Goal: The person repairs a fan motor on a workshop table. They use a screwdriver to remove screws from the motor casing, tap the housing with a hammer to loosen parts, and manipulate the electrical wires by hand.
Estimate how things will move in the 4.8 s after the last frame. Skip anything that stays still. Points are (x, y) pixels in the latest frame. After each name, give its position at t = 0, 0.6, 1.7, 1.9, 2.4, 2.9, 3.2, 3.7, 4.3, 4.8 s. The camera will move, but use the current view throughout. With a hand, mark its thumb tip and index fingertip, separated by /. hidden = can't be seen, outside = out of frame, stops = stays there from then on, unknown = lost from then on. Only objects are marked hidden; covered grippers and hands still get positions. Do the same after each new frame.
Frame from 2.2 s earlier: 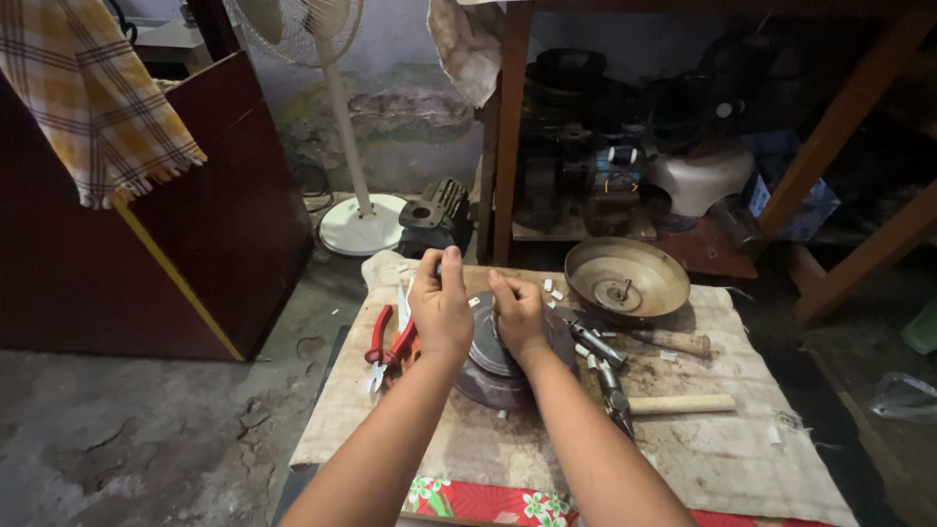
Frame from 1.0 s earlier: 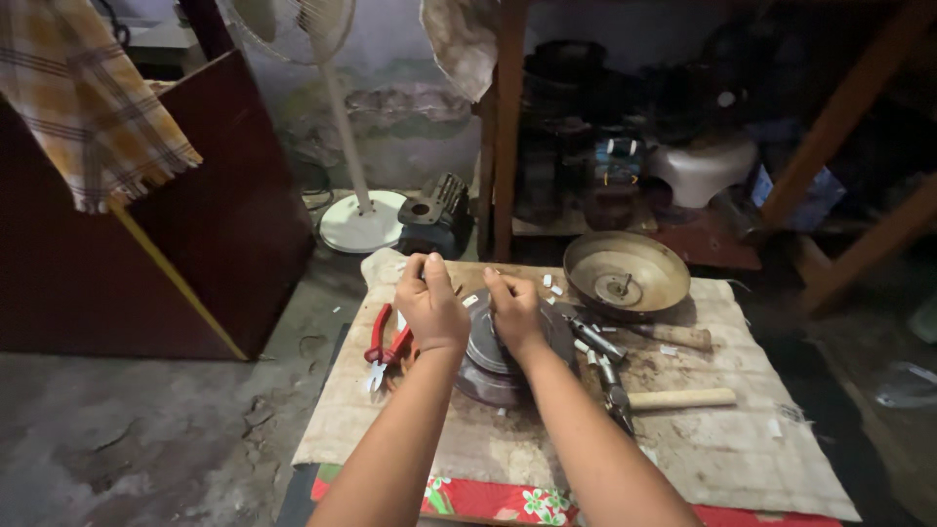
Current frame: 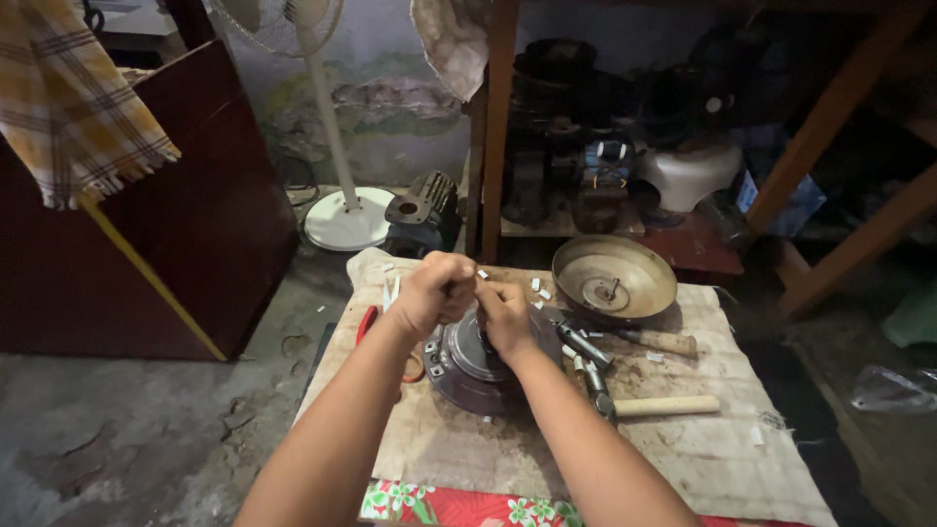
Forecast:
green-handled screwdriver: hidden hidden hidden hidden (679, 390) (647, 369) (648, 371) (648, 369) (648, 366) (640, 366)
left hand: (463, 266)/(448, 292) (433, 252)/(446, 278) (480, 287)/(486, 297) (540, 327)/(529, 318) (581, 347)/(577, 297) (510, 307)/(502, 301) (529, 308)/(498, 309) (504, 323)/(506, 325) (506, 323)/(505, 315) (472, 307)/(467, 277)
right hand: (479, 281)/(482, 311) (480, 280)/(485, 313) (483, 284)/(483, 309) (498, 294)/(489, 288) (621, 344)/(606, 328) (644, 380)/(629, 350) (644, 382)/(631, 356) (645, 377)/(633, 353) (646, 375)/(637, 354) (644, 380)/(630, 348)

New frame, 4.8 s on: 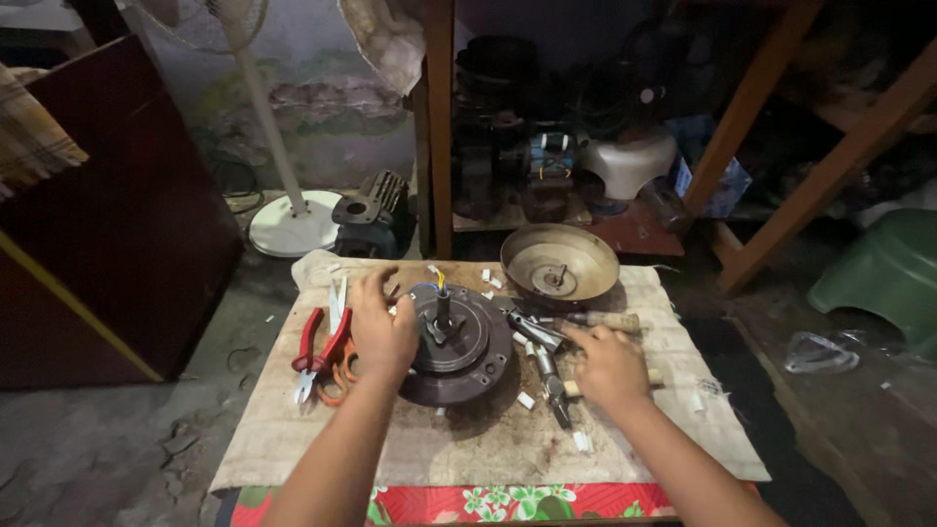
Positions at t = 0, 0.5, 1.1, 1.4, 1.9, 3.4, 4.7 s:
green-handled screwdriver: (577, 344) (524, 328) (481, 327) (482, 329) (489, 296) (461, 352) (534, 310)
left hand: (406, 300)/(400, 270) (427, 317)/(427, 304) (442, 323)/(432, 298) (475, 331)/(425, 289) (475, 338)/(440, 310) (466, 320)/(430, 300) (470, 310)/(426, 275)
right hand: (581, 358)/(567, 328) (539, 348)/(530, 319) (501, 350)/(486, 317) (495, 346)/(485, 316) (492, 307)/(504, 293) (463, 391)/(485, 367) (561, 326)/(566, 321)

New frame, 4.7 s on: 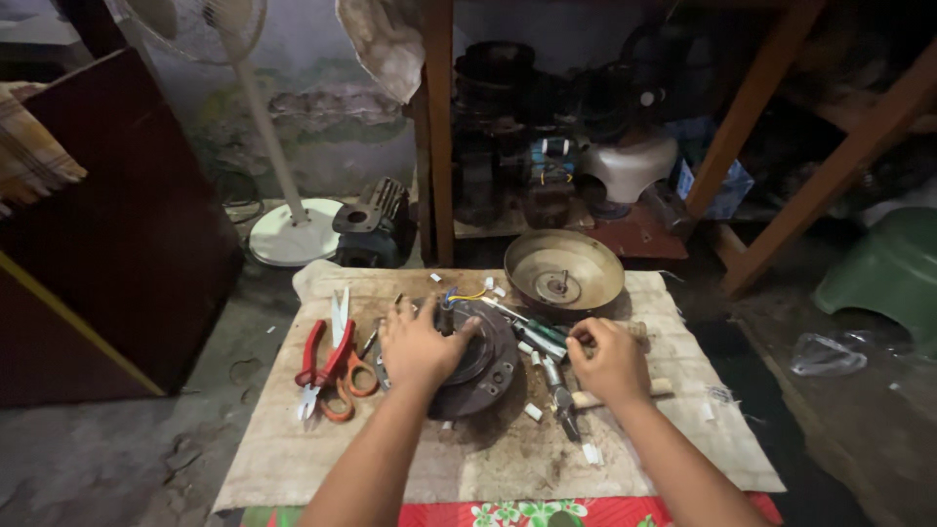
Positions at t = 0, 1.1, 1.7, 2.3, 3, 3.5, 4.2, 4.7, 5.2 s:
round dark fan motor: (455, 359) (487, 356) (451, 335) (411, 336) (410, 342) stops
wooden-handled hammer: (591, 398) (591, 398) (591, 398) (599, 386) (568, 297) (484, 276) (584, 229) (545, 315) (584, 309)
left hand: (478, 324)/(434, 288) (444, 308)/(453, 316) (404, 305)/(433, 306) (382, 303)/(411, 298) (377, 304)/(407, 297) (370, 303)/(401, 297) (369, 304)/(399, 296) (374, 304)/(404, 296) (378, 302)/(407, 295)
right hand: (570, 339)/(575, 335) (570, 342)/(576, 337) (566, 362)/(569, 361) (559, 363)/(561, 361) (582, 305)/(568, 327) (503, 297)/(489, 312) (611, 266)/(571, 274) (560, 360)/(541, 371) (601, 341)/(579, 352)

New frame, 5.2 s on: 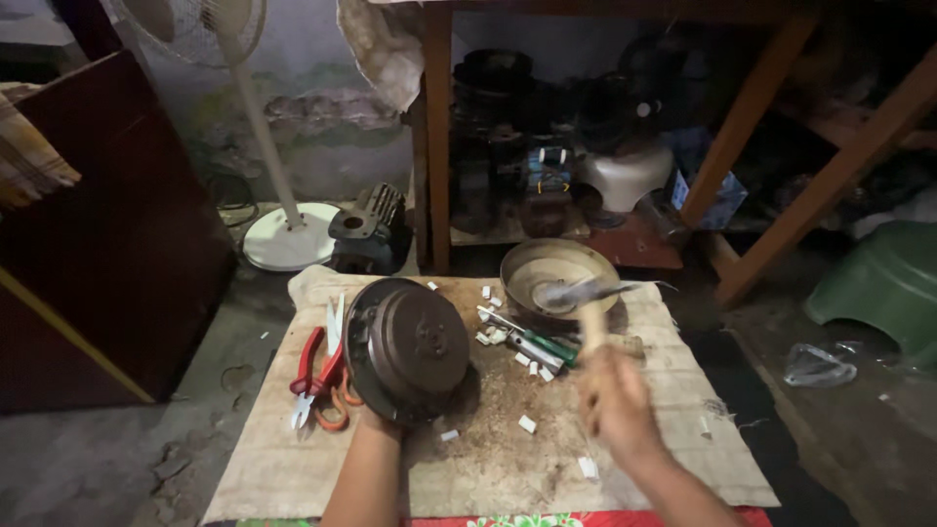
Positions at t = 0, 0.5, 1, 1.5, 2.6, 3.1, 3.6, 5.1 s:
wooden-handled hammer: (593, 325) (536, 340) (569, 334) (501, 395) (541, 356) (635, 350) (604, 307) (549, 375)
right hand: (605, 354)/(582, 365) (550, 376)/(540, 390) (578, 362)/(561, 372) (509, 421)/(503, 436) (530, 399)/(513, 415) (614, 378)/(573, 383) (620, 328)/(585, 343) (551, 398)/(555, 385)

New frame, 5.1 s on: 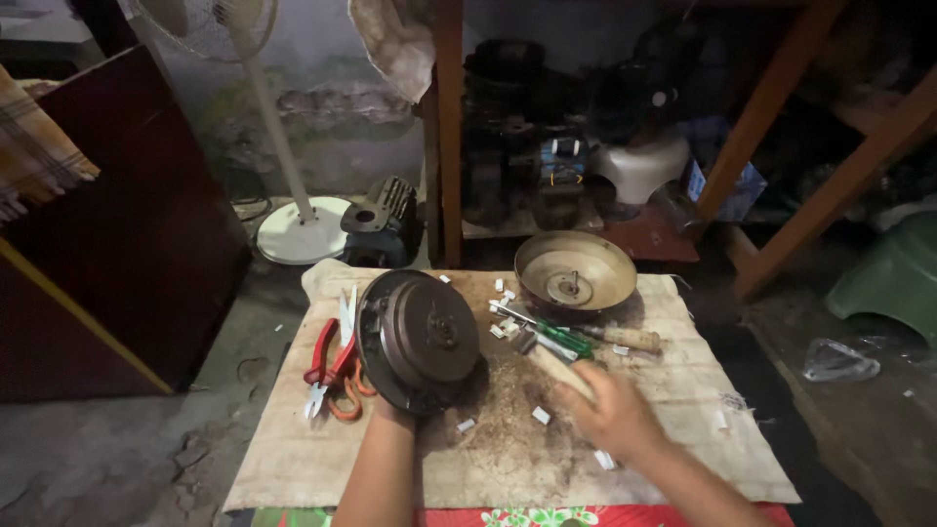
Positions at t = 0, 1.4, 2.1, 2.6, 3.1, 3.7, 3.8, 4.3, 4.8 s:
round dark fan motor: (417, 341) (493, 385) (496, 375) (485, 375) (477, 385) stops
green-handled screwdriver: (553, 332) (553, 332) (553, 332) (553, 332) (553, 332) (553, 343) (555, 341) (583, 322) (550, 384)
wooden-handled hammer: (559, 369) (658, 416) (636, 409) (624, 430) stops
grey metal tube: (556, 347) (556, 347) (556, 347) (557, 347) (598, 355) (606, 362) (607, 363) (617, 371) (617, 371)
left hand: (387, 305)/(414, 292) (485, 346)/(476, 317) (493, 334)/(452, 308) stops
right hand: (561, 392)/(565, 379) (584, 396)/(587, 374) (598, 384)/(594, 368) (575, 356)/(572, 331) (612, 329)/(614, 317) (574, 356)/(585, 345) (579, 350)/(591, 341) (618, 301)/(604, 286) (563, 397)/(549, 363)

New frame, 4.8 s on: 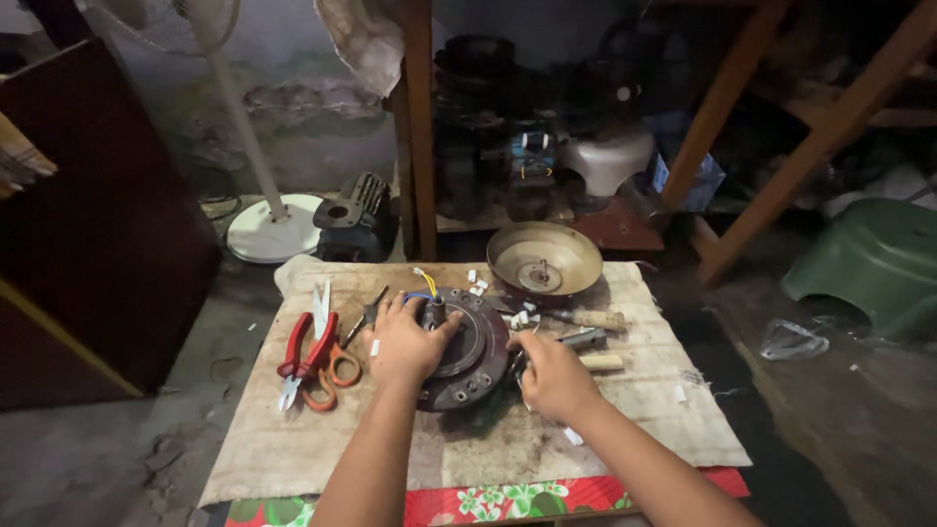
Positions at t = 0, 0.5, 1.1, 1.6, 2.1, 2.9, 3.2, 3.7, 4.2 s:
green-handled screwdriver: (520, 362) (515, 352) (511, 315) (508, 324) (474, 313) (510, 309) (497, 310) (494, 313) (498, 328)
left hand: (462, 318)/(423, 298) (460, 317)/(424, 299) (459, 318)/(421, 296) (460, 317)/(422, 296) (457, 318)/(420, 298) (546, 320)/(522, 302) (531, 335)/(520, 327) (514, 331)/(511, 315) (527, 336)/(530, 315)
right hand: (531, 371)/(517, 340) (548, 337)/(537, 326) (484, 362)/(480, 359) (484, 366)/(479, 361) (461, 365)/(476, 359) (483, 355)/(480, 334) (526, 325)/(497, 265) (474, 305)/(508, 292) (491, 308)/(464, 283)

